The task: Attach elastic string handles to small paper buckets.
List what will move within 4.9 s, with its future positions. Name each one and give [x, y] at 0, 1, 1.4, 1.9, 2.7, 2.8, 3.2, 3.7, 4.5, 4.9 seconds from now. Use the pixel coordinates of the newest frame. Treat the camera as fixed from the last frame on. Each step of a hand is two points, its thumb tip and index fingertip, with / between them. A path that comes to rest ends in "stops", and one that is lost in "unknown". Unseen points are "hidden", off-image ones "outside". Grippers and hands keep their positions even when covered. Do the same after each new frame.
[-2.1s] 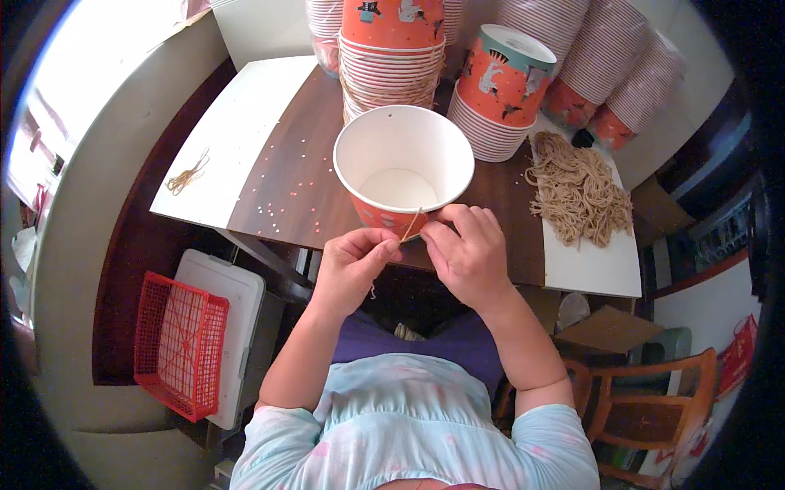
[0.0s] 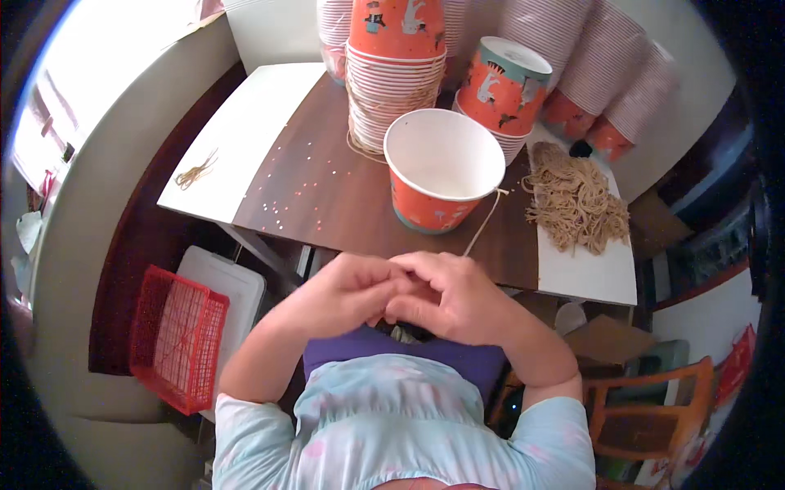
orange paper bucket: [442, 171] [442, 171] [442, 171] [442, 171] [442, 171] [442, 171] [435, 171] [457, 210] stops
tan elastic string: [476, 238] [487, 248] [466, 237] [459, 239] [476, 224] [479, 222] [474, 237] [421, 185] [407, 181] [404, 190]
left hand: [401, 283]/[406, 302] [395, 268]/[413, 289] [398, 283]/[405, 295] [395, 282]/[396, 293] [400, 276]/[399, 277] [407, 276]/[403, 272] [387, 111]/[381, 101] [389, 181]/[397, 181] [393, 177]/[398, 176] [394, 178]/[400, 175]
right hand: [403, 302]/[403, 263] [415, 285]/[415, 274] [425, 279]/[430, 271] [405, 292]/[403, 271] [419, 275]/[424, 267] [425, 272]/[427, 263] [461, 184]/[462, 185] [433, 187]/[433, 186] [423, 182]/[420, 183] [417, 182]/[410, 182]

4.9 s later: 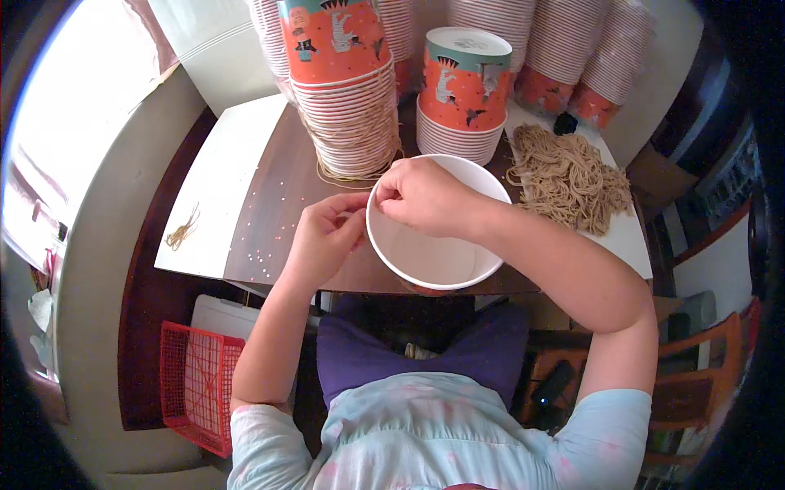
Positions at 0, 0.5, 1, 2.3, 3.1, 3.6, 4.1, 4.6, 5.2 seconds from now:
orange paper bucket: [438, 227] [441, 226] [429, 211] [422, 218] [417, 222] [413, 227] [420, 223] [408, 220] [329, 233]
tan elastic string: [375, 219] [371, 235] [366, 251] [404, 272] [420, 264] [388, 255] [377, 271] [376, 275] [352, 289]
left hand: [364, 208]/[371, 202] [370, 217]/[367, 217] [337, 276]/[339, 278] [393, 293]/[397, 286] [381, 245]/[390, 241] [381, 264]/[396, 268] [373, 282]/[373, 270] [371, 296]/[369, 281] [357, 301]/[355, 293]
right hand: [389, 207]/[382, 207] [386, 215]/[386, 210] [424, 271]/[415, 224] [428, 296]/[424, 288] [457, 255]/[452, 247] [408, 242]/[397, 214] [409, 287]/[414, 287] [395, 294]/[395, 282] [377, 286]/[364, 285]

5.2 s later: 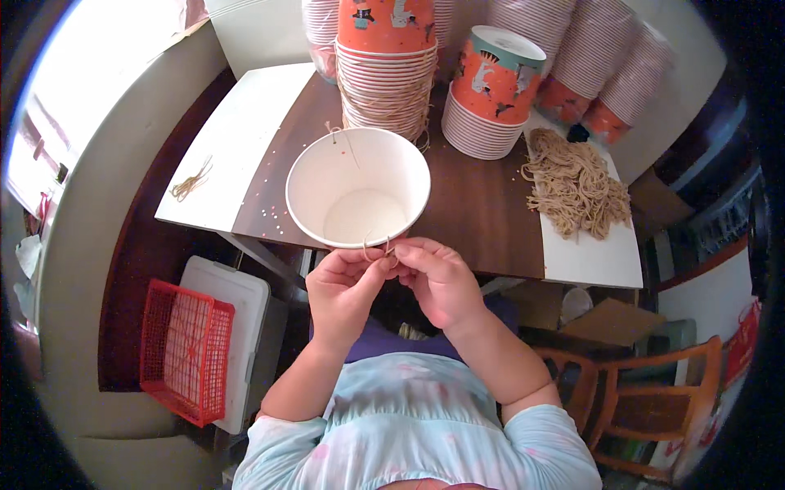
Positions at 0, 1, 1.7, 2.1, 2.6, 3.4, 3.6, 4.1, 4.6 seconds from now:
orange paper bucket: [359, 192] [357, 193] [349, 194] [359, 190] [352, 193] [368, 181] [366, 173] [365, 186] outside
tan elastic string: [378, 249] [384, 247] [367, 247] [361, 244] [358, 243] [345, 212] [368, 211] [365, 195] hidden
left hand: [382, 260]/[380, 253] [383, 266]/[384, 257] [368, 266]/[368, 258] [365, 260]/[363, 255] [358, 261]/[359, 255] [344, 280]/[340, 276] [366, 272]/[355, 273] [316, 254]/[332, 257] [318, 71]/outside
right hand: [404, 248]/[390, 246] [404, 246]/[391, 244] [397, 245]/[386, 250] [397, 248]/[410, 237] [402, 247]/[413, 227] [378, 247]/[384, 238] [377, 252]/[386, 224] [377, 133]/[381, 118] outside

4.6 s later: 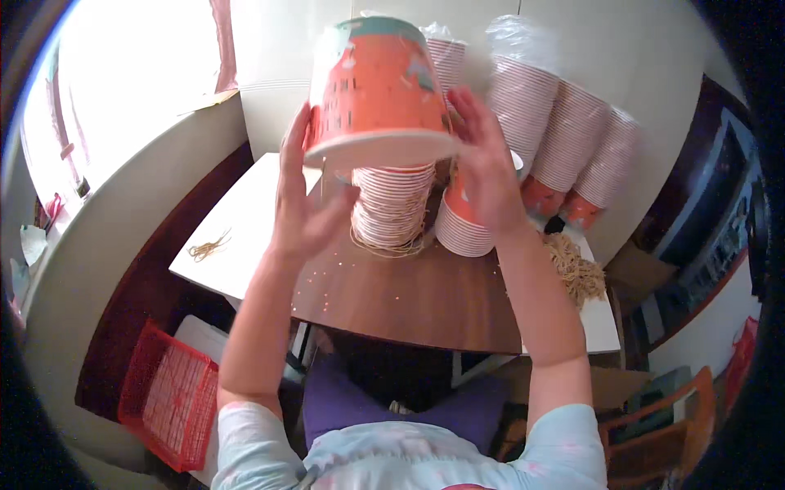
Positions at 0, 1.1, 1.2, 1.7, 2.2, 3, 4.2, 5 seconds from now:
orange paper bucket: [378, 96] [405, 117] [409, 122] [405, 129] [405, 129] [405, 129] hidden hidden
orange paper bucket: [472, 190] [472, 190] [472, 190] [484, 183] [513, 125] [441, 268] [458, 270] [458, 270]
left hand: [354, 190]/[302, 108] [403, 116]/[360, 99] [404, 143]/[361, 117] [488, 341]/[496, 323] [468, 460]/[461, 454] [464, 441]/[459, 469] [634, 435]/[640, 417] [542, 425]/[567, 410]
right hand: [450, 142]/[453, 93] [418, 113]/[425, 106] [423, 135]/[431, 125] [477, 173]/[488, 161] [541, 100]/[552, 97] [480, 290]/[464, 296] [558, 281]/[561, 278] [545, 282]/[551, 279]

